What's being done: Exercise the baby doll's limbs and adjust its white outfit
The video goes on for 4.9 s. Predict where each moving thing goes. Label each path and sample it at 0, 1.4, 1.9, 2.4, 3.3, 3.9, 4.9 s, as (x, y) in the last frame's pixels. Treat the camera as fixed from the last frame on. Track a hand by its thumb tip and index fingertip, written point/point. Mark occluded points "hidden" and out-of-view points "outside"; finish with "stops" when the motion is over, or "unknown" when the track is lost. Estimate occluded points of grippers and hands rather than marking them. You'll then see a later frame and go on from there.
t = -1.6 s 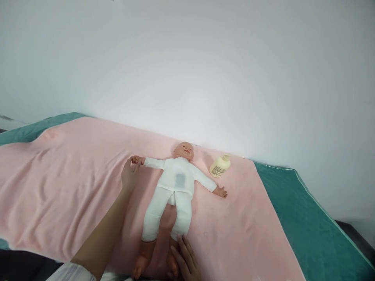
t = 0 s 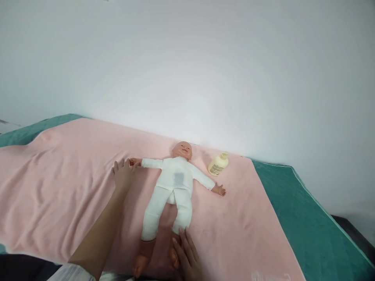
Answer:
left hand: (136, 163)/(131, 160) (172, 181)/(174, 177) (138, 162)/(135, 158) (138, 167)/(134, 162) (172, 178)/(177, 174) (169, 178)/(173, 175) (135, 165)/(132, 161)
right hand: (176, 259)/(174, 239) (184, 216)/(183, 198) (177, 258)/(175, 235) (170, 267)/(170, 246) (180, 218)/(180, 200) (181, 223)/(181, 204) (178, 259)/(173, 241)

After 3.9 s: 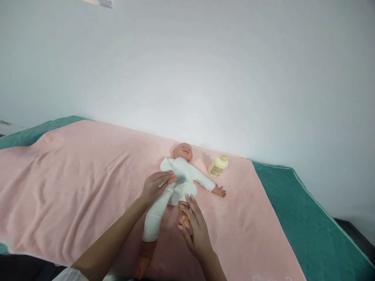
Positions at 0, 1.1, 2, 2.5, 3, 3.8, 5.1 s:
left hand: (169, 179)/(173, 176) (136, 166)/(133, 163) (176, 184)/(180, 183) (144, 164)/(140, 157) unknown
right hand: (181, 223)/(181, 205) (178, 260)/(174, 242) (185, 211)/(186, 193) (178, 244)/(174, 233) (172, 259)/(167, 243) (180, 215)/(179, 199) (171, 260)/(165, 245)

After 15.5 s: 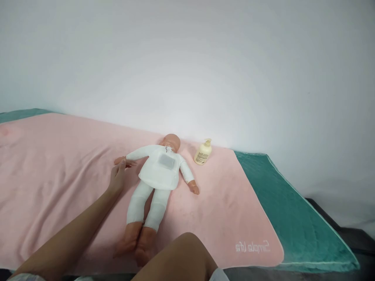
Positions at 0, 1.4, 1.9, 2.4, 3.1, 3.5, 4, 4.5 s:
left hand: (124, 159)/(134, 166) (124, 159)/(133, 166) (126, 159)/(134, 166) (137, 170)/(145, 172) (150, 180)/(156, 182) (150, 180)/(156, 180) (152, 180)/(157, 178) (152, 180)/(159, 174)

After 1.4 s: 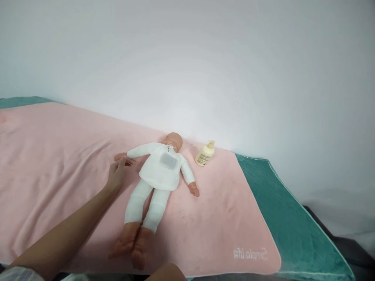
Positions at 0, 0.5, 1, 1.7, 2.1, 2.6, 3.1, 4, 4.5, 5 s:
left hand: (126, 156)/(134, 164) (127, 157)/(135, 164) (138, 169)/(147, 171) (151, 179)/(157, 182) (151, 179)/(157, 179) (154, 180)/(158, 178) (153, 179)/(160, 173) (158, 173)/(162, 170) (166, 151)/(167, 155) (164, 153)/(167, 154)

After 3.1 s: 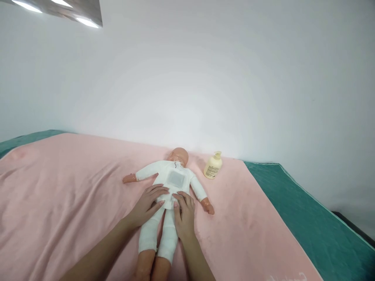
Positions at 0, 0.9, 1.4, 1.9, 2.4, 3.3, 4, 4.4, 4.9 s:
left hand: (164, 200)/(170, 192) (168, 192)/(172, 188) (173, 168)/(174, 171) (172, 170)/(174, 170) (171, 171)/(174, 169) (171, 190)/(168, 196) (165, 211)/(168, 204) (168, 203)/(170, 198) (169, 191)/(169, 192)
right hand: (176, 201)/(173, 194) (178, 190)/(174, 191) (181, 169)/(177, 174) (180, 172)/(175, 172) (178, 172)/(175, 170) (182, 189)/(175, 188) (173, 198)/(168, 204) (176, 195)/(170, 198) (176, 194)/(172, 192)

